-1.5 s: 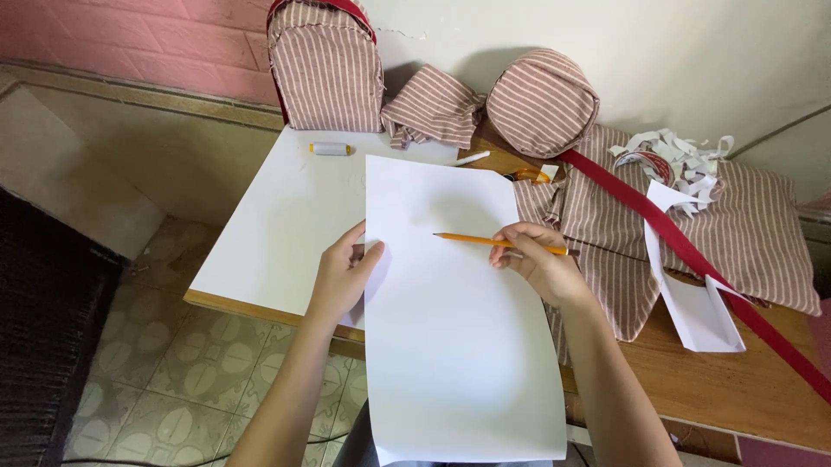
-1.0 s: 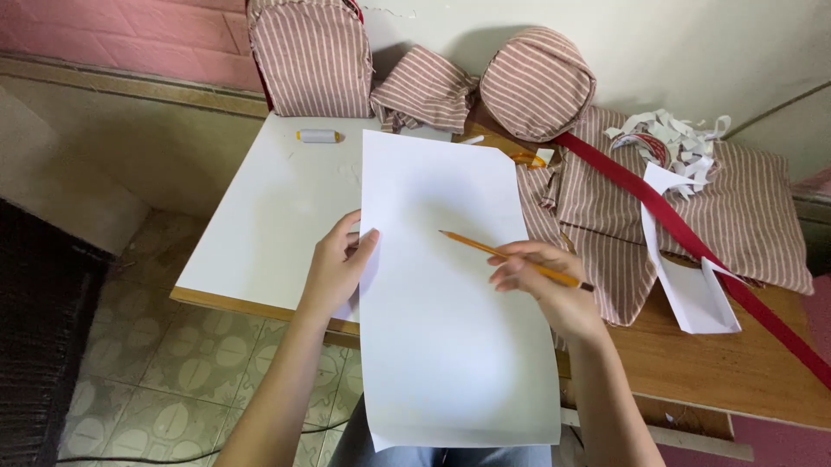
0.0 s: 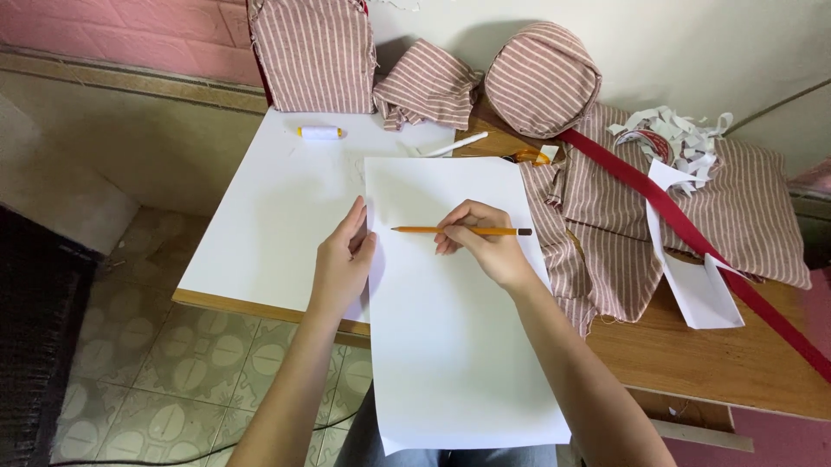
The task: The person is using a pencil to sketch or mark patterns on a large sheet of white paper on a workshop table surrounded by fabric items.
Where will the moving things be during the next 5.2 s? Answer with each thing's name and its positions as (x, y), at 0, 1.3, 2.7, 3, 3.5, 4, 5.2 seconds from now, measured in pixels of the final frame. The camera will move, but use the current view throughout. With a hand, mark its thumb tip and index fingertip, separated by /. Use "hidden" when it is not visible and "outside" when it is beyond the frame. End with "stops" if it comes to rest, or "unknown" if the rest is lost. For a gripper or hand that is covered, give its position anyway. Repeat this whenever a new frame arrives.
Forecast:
orange pencil: (462, 231) (551, 214) (596, 332) (593, 319) (574, 324) stops
left hand: (370, 238)/(356, 198) (373, 237)/(360, 198) (409, 318)/(412, 275) (398, 320)/(415, 279) (402, 316)/(415, 277) stops
right hand: (445, 229)/(440, 227) (534, 212)/(531, 205) (592, 324)/(588, 325) (597, 319)/(582, 305) (572, 326)/(568, 312) stops

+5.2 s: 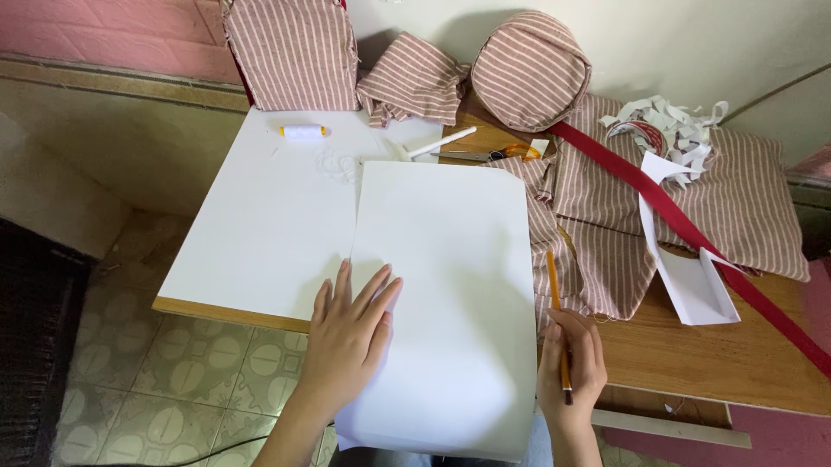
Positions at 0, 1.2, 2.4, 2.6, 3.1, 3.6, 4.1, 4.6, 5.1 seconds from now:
orange pencil: (560, 326) (559, 326) (559, 326) (559, 326) (501, 271) (436, 233) (433, 241) stops
left hand: (385, 317)/(400, 281) (386, 317)/(399, 282) (387, 317)/(399, 281) (388, 318)/(400, 281) (391, 319)/(400, 284) (415, 341)/(413, 294) stops
right hand: (558, 329)/(552, 314) (558, 329)/(552, 315) (559, 328)/(553, 314) (559, 328)/(552, 315) (498, 276)/(500, 263) (439, 241)/(428, 233) (444, 245)/(427, 241) stops

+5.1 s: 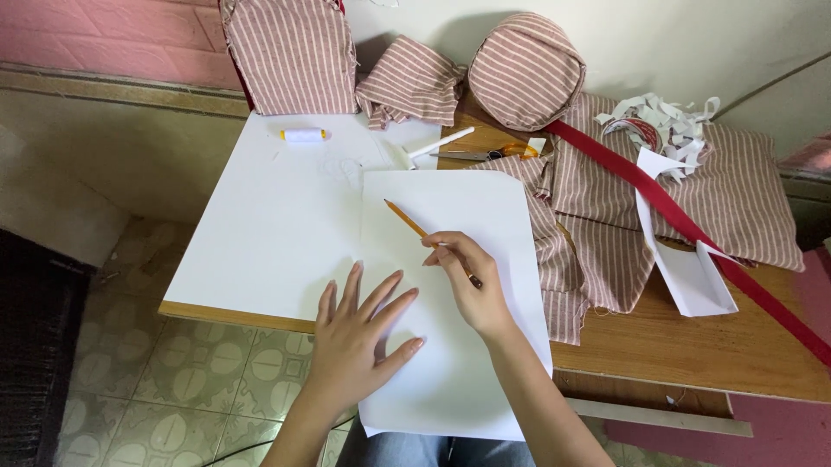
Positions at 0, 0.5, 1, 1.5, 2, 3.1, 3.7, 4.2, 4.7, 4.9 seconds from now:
orange pencil: (432, 243) (431, 246) (458, 246) (460, 270) (478, 282) (472, 280) (491, 285) (493, 286) (523, 243) (574, 268)
left hand: (421, 340)/(415, 293) (421, 341)/(414, 294) (390, 324)/(388, 294) (356, 306)/(370, 290) (359, 307)/(373, 294) (363, 236)/(355, 222) (362, 240)/(359, 222) (363, 239)/(360, 222) (373, 247)/(365, 225) (368, 247)/(361, 223)
right hand: (443, 249)/(427, 244) (443, 251)/(425, 246) (462, 235)/(463, 256) (469, 234)/(469, 270) (490, 228)/(495, 276) (493, 228)/(473, 273) (524, 228)/(496, 274) (528, 226)/(499, 273) (559, 236)/(529, 241) (574, 286)/(558, 261)

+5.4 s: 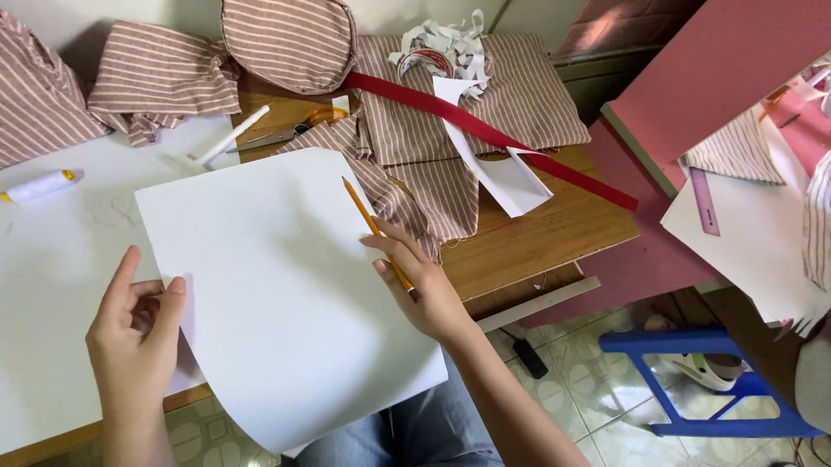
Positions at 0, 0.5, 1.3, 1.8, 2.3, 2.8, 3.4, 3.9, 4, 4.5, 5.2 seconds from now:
large white paper sheet: (288, 288) (291, 295) (306, 298) (306, 299) (305, 297) (305, 296) (307, 295) (305, 297) (305, 297) (305, 295) (310, 292)
orange pencil: (380, 237) (382, 241) (369, 224) (265, 221) (275, 227) (274, 246) (281, 217) (355, 194) (365, 195) (358, 191) (300, 215)
left hand: (178, 287)/(134, 251) (185, 292)/(147, 251) (204, 283)/(157, 253) (202, 283)/(162, 255) (198, 284)/(161, 259) (199, 281)/(161, 256) (200, 282)/(161, 257) (199, 282)/(160, 257) (199, 282)/(160, 256) (199, 280)/(162, 255) (182, 280)/(161, 255)
right hand: (380, 264)/(364, 242) (379, 264)/(364, 243) (369, 228)/(355, 208) (271, 229)/(252, 203) (285, 228)/(267, 225) (281, 244)/(265, 247) (285, 220)/(271, 215) (365, 197)/(353, 189) (379, 195)/(369, 191) (383, 186)/(362, 181) (316, 189)/(295, 210)

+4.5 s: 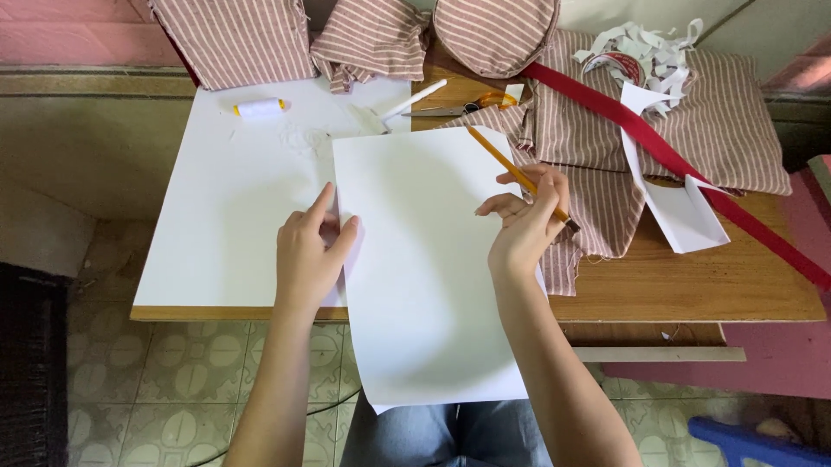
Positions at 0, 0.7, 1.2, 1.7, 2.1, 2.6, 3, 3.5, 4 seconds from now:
orange pencil: (523, 179) (461, 187) (469, 210) (474, 194) (492, 172) (485, 191) (430, 182) (417, 182) (419, 186)
left hand: (355, 220)/(332, 189) (343, 215)/(331, 189) (346, 214)/(332, 192) (348, 219)/(336, 195) (346, 216)/(337, 200) (349, 217)/(337, 201) (351, 218)/(333, 194) (361, 223)/(329, 203) (417, 288)/(417, 251)
right hand: (552, 180)/(530, 171) (486, 167)/(456, 181) (509, 168)/(464, 205) (513, 169)/(471, 186) (487, 171)/(487, 165) (511, 168)/(488, 187) (399, 167)/(405, 181) (384, 162)/(387, 182) (392, 167)/(393, 183)

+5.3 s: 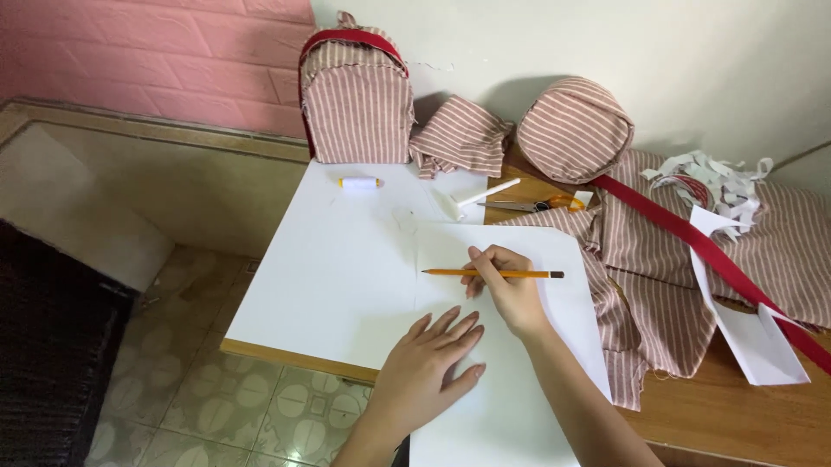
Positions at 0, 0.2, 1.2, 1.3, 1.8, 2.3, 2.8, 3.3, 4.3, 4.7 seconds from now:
orange pencil: (493, 272) (494, 274) (495, 275) (495, 275) (489, 276) (487, 271) (482, 273) (482, 274) (558, 251) (548, 250)
right hand: (471, 251)/(468, 274) (473, 250)/(469, 276) (474, 251)/(470, 277) (474, 251)/(470, 277) (464, 257)/(464, 274) (448, 252)/(459, 280) (448, 257)/(460, 284) (447, 258)/(458, 285) (537, 220)/(525, 241) (530, 220)/(519, 243)

